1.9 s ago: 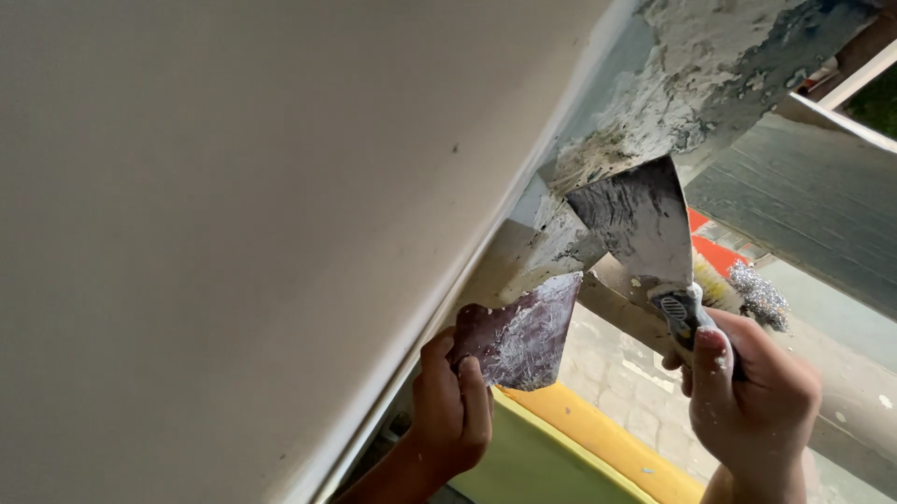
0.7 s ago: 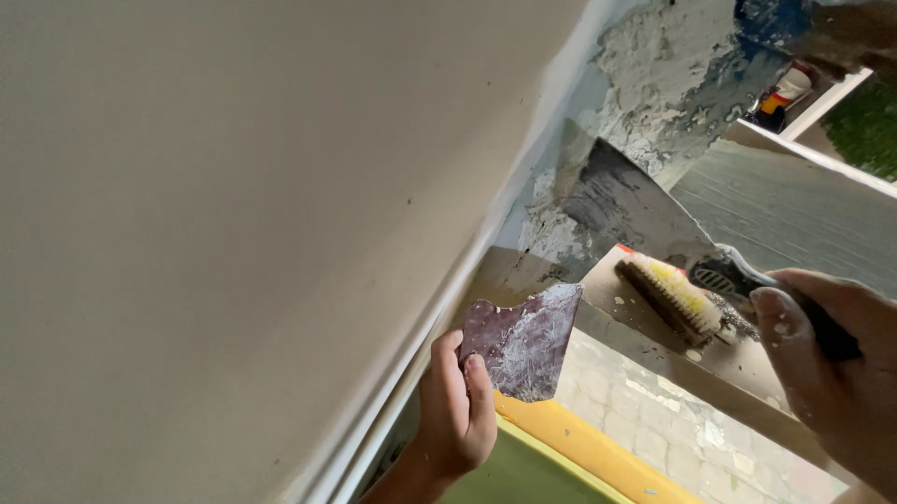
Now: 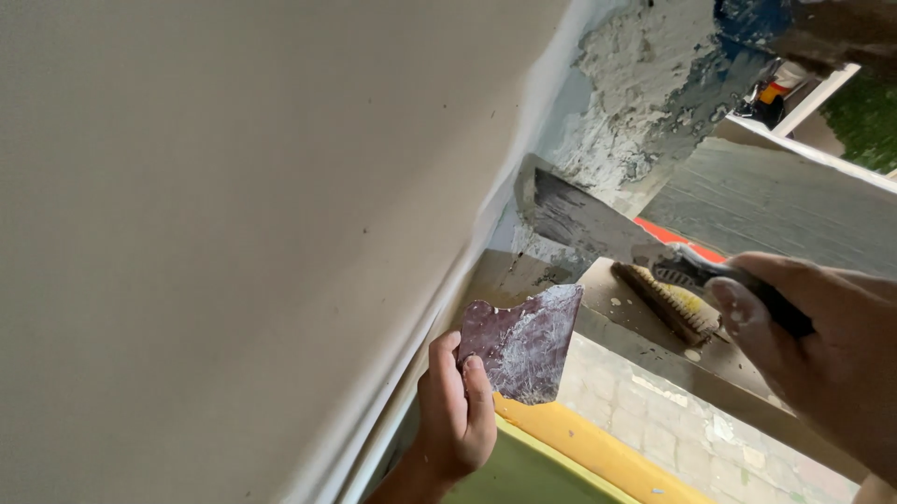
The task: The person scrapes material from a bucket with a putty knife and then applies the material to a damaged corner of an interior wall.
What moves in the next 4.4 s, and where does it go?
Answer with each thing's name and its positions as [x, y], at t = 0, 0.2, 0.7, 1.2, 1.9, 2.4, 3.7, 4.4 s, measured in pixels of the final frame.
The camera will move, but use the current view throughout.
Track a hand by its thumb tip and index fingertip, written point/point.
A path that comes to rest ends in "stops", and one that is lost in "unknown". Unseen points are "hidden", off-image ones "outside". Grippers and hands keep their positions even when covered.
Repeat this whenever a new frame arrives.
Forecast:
metal putty knife with black handle: [652, 252] [662, 243] [688, 240] [681, 233] [691, 229] [643, 381] [637, 446] [596, 423]
maroon flat scraper with putty residue: [521, 344] [520, 344] [522, 343] [522, 341] [520, 332] [540, 338] [546, 323] [564, 346]
left hand: [474, 361]/[468, 340] [474, 361]/[467, 340] [474, 357]/[468, 337] [473, 357]/[466, 336] [472, 352]/[469, 328] [486, 342]/[492, 317] [507, 363]/[496, 337] [537, 404]/[520, 372]
right hand: [726, 288]/[727, 284] [741, 277]/[732, 269] [760, 270]/[749, 266] [755, 270]/[746, 263] [770, 271]/[759, 255] [721, 402]/[689, 402] [705, 477]/[679, 483] [647, 449]/[623, 453]

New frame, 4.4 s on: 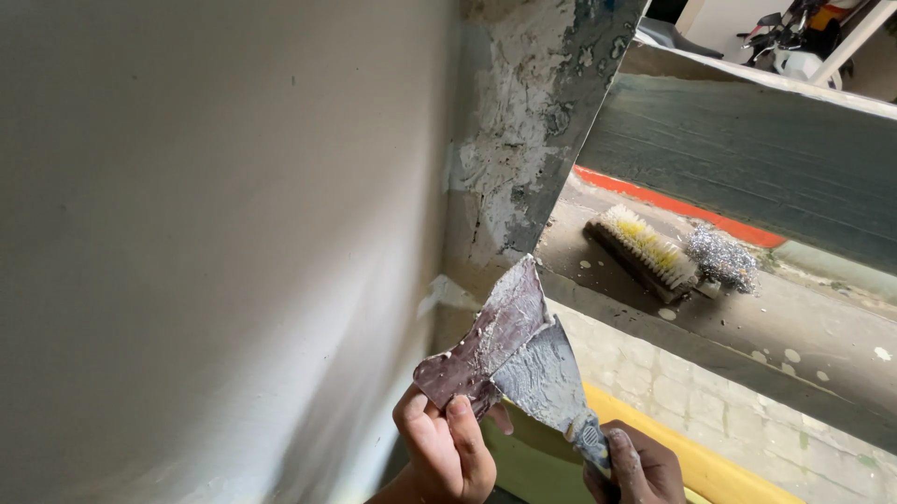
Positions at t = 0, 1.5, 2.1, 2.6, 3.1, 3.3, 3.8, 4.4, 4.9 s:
metal putty knife with black handle: [568, 409] [485, 299] [471, 249] [502, 232] [481, 233] [482, 241] [506, 297] [591, 404] [612, 441]
maroon flat scraper with putty residue: [488, 339] [385, 349] [374, 360] [372, 360] [377, 359] [373, 362] [369, 356] [438, 379] [453, 344]
left hand: [463, 403]/[439, 372] [355, 400]/[340, 373] [340, 404]/[332, 378] [340, 402]/[334, 380] [341, 399]/[336, 378] [338, 400]/[332, 376] [325, 391]/[327, 362] [368, 372]/[378, 336] [408, 384]/[401, 353]
right hand: [619, 432]/[598, 438] [518, 344]/[533, 323] [521, 288]/[527, 272] [563, 283]/[568, 278] [537, 286]/[544, 269] [533, 291]/[545, 282] [563, 349]/[568, 353] [643, 424]/[628, 451] [675, 477]/[655, 479]

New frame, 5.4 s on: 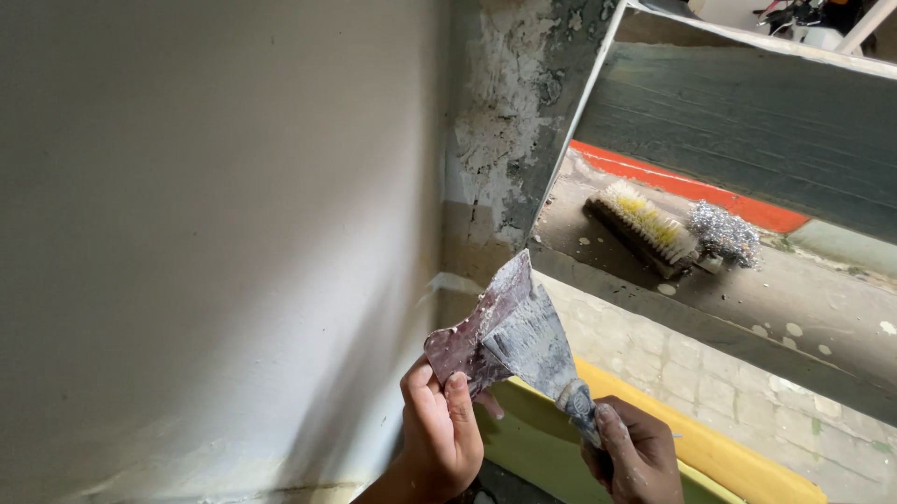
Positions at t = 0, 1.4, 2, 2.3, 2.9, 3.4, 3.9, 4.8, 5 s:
metal putty knife with black handle: [558, 378] [471, 239] [487, 198] [457, 189] [445, 199] [452, 202] [512, 338] [591, 372] [582, 381]
maroon flat scraper with putty residue: [481, 329] [375, 297] [384, 301] [382, 291] [381, 292] [383, 292] [392, 303] [425, 309] [435, 302]
left hand: [464, 384]/[451, 349] [348, 339]/[337, 314] [353, 343]/[349, 320] [350, 328]/[345, 302] [345, 324]/[341, 299] [350, 324]/[347, 299] [346, 320]/[357, 300] [369, 307]/[377, 284] [379, 306]/[385, 286]
right hand: [607, 408]/[578, 417] [485, 278]/[505, 264] [534, 241]/[556, 221] [506, 233]/[516, 199] [493, 227]/[508, 195] [496, 242]/[518, 219] [556, 342]/[553, 336] [633, 393]/[627, 391] [592, 406]/[605, 397]

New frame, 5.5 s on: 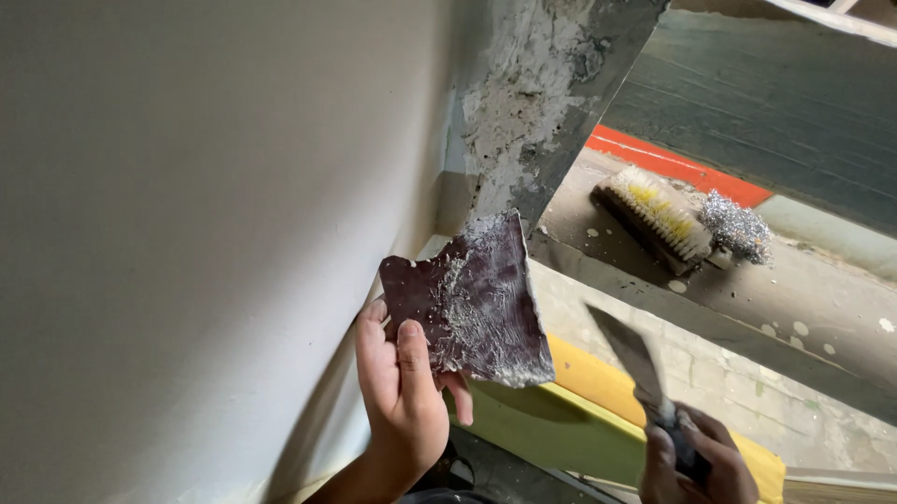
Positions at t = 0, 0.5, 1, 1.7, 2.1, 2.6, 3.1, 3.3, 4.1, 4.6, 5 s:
metal putty knife with black handle: [649, 389] [578, 409] [536, 371] [514, 285] [499, 263] [503, 262] [508, 258] [507, 250] [507, 248] [553, 297] [541, 369]
maroon flat scraper with putty residue: [471, 301] [493, 318] [457, 349] [413, 313] [398, 286] [400, 283] [398, 287] [402, 291] [395, 293] [404, 309] [438, 359]
left hand: [410, 327]/[403, 291] [463, 375]/[446, 349] [434, 396]/[416, 370] [379, 356]/[360, 333] [367, 333]/[345, 310] [365, 329]/[348, 303] [357, 331]/[340, 308] [363, 334]/[347, 311] [359, 337]/[345, 314] [366, 345]/[360, 318] [382, 350]/[406, 328]
right hand: [660, 425]/[677, 423] [622, 439]/[619, 444] [542, 442]/[569, 402] [525, 327]/[524, 303] [506, 307]/[498, 283] [509, 310]/[499, 289] [515, 310]/[503, 292] [515, 306]/[505, 289] [515, 305]/[507, 289] [579, 344]/[533, 335] [591, 385]/[564, 417]

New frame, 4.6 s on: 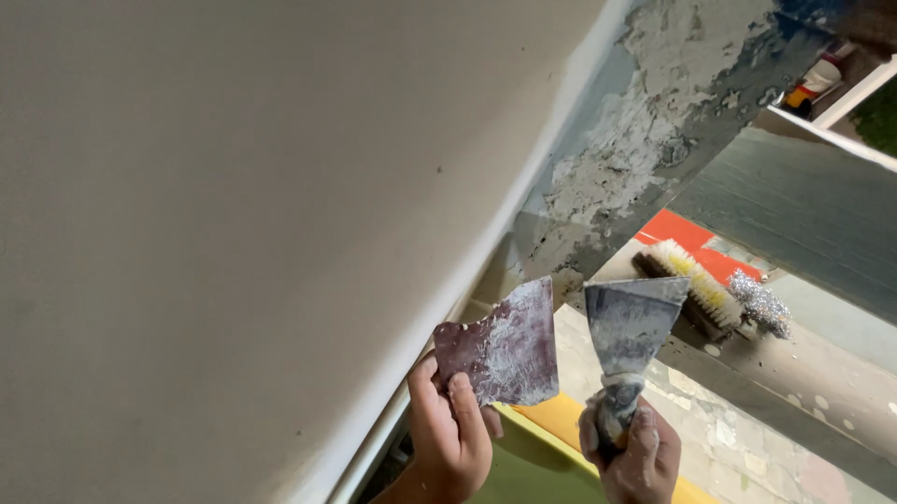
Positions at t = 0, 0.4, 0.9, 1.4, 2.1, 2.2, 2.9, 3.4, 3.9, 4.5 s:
metal putty knife with black handle: [625, 360] [594, 429] [686, 474] [667, 452] outside [596, 498] [551, 451] [524, 423] [555, 361] [568, 301]
maroon flat scraper with putty residue: [503, 349] [538, 399] [548, 406] [575, 430] [572, 385] [574, 396] [510, 407] [465, 408] [484, 371] [474, 338]
left hand: [465, 377]/[458, 352] [493, 382]/[504, 366] [501, 387]/[503, 365] [525, 400]/[531, 378] [538, 430]/[526, 406] [543, 445]/[530, 417] [492, 462]/[479, 436] [452, 439]/[441, 414] [457, 402]/[451, 381] [443, 374]/[435, 357]
right hand: [650, 407]/[601, 393] [647, 450]/[614, 481] outside [694, 493]/[716, 465] outside outside [605, 477]/[596, 497] [546, 480]/[559, 449] [561, 399]/[584, 374] [577, 350]/[589, 330]

